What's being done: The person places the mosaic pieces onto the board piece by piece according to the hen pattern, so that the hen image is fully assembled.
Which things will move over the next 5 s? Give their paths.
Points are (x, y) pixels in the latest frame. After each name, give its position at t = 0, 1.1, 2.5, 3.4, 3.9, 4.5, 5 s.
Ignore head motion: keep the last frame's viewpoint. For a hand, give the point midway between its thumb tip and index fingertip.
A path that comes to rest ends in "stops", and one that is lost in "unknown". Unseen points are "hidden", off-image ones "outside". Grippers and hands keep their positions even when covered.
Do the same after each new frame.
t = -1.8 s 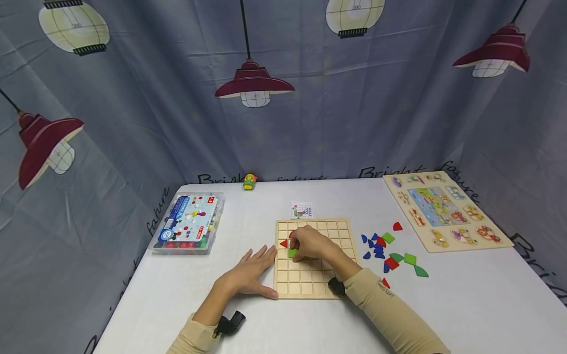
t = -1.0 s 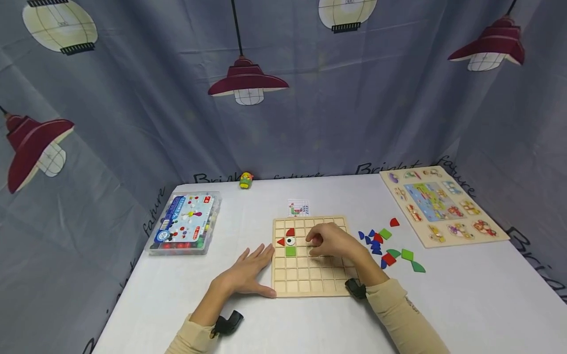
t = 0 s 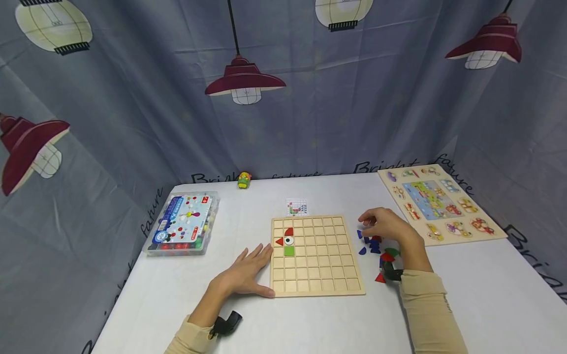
light green square tile: hidden (383, 231) (359, 226) (324, 238) (308, 247) (291, 257) (289, 261)
right hand: (366, 229) (388, 234) (365, 228) (331, 241) (313, 251) (296, 261) (295, 265)

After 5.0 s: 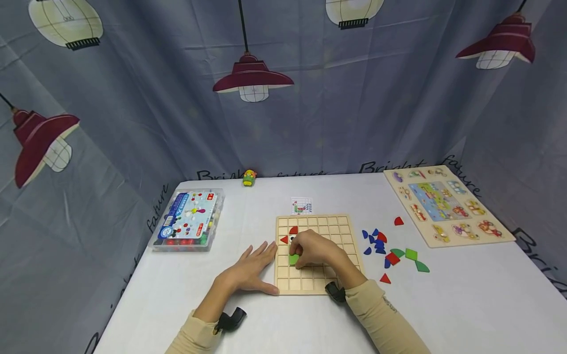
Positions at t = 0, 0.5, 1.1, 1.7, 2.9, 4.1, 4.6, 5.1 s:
right hand: (299, 264) (299, 264) (299, 264) (303, 262) (364, 250) (413, 258) stops

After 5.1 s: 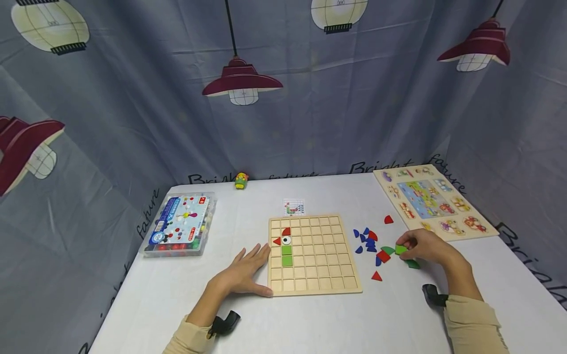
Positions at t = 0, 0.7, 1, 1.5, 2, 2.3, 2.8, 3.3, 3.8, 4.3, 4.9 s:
light green square tile: (400, 250) (392, 245) (379, 245) (361, 242) (335, 248) (323, 249) (327, 243) (372, 238) (391, 243) (397, 243) (397, 244)
right hand: (405, 254) (397, 250) (383, 249) (366, 243) (340, 251) (328, 253) (331, 248) (376, 242) (396, 248) (402, 247) (416, 263)

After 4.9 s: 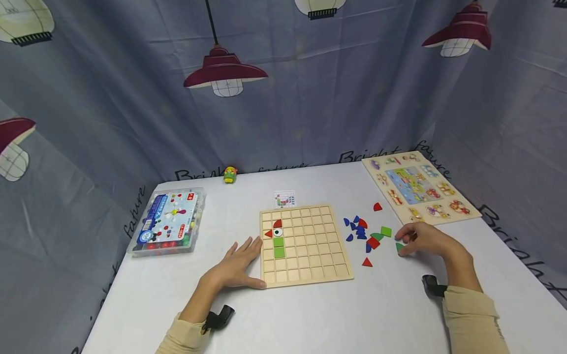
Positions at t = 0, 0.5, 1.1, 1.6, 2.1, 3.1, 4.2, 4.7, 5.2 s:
dark green quarter-circle tile: (400, 249) (399, 248) (400, 251) (402, 252) (400, 255) (393, 251) (330, 241) (300, 251) (280, 261)
right hand: (405, 249) (405, 252) (405, 255) (405, 256) (405, 258) (398, 257) (335, 246) (304, 257) (285, 266)

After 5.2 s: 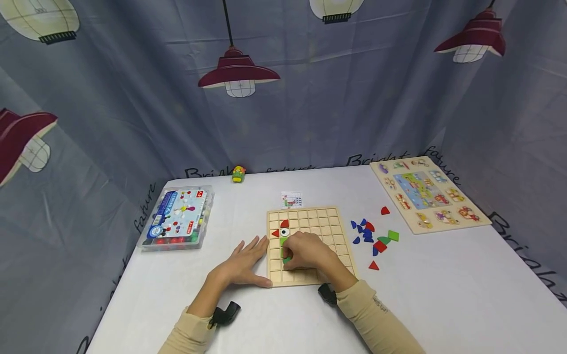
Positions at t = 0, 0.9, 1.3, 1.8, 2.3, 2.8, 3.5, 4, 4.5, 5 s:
right hand: (291, 266) (292, 263) (294, 262) (309, 258) (336, 254) (363, 242) (397, 238) (398, 239) (397, 238) (387, 236)

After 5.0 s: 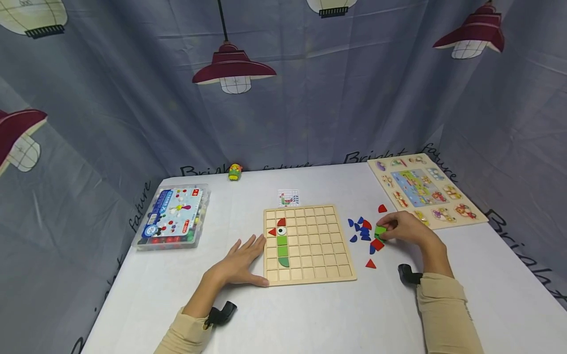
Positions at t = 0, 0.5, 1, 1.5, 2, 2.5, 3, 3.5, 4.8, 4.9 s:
light green square tile: (380, 230) (361, 233) (331, 240) (314, 251) (299, 259) stops
right hand: (384, 234) (365, 235) (335, 245) (318, 256) (303, 263) (299, 265) (299, 264) (305, 263) (361, 262) (365, 263)

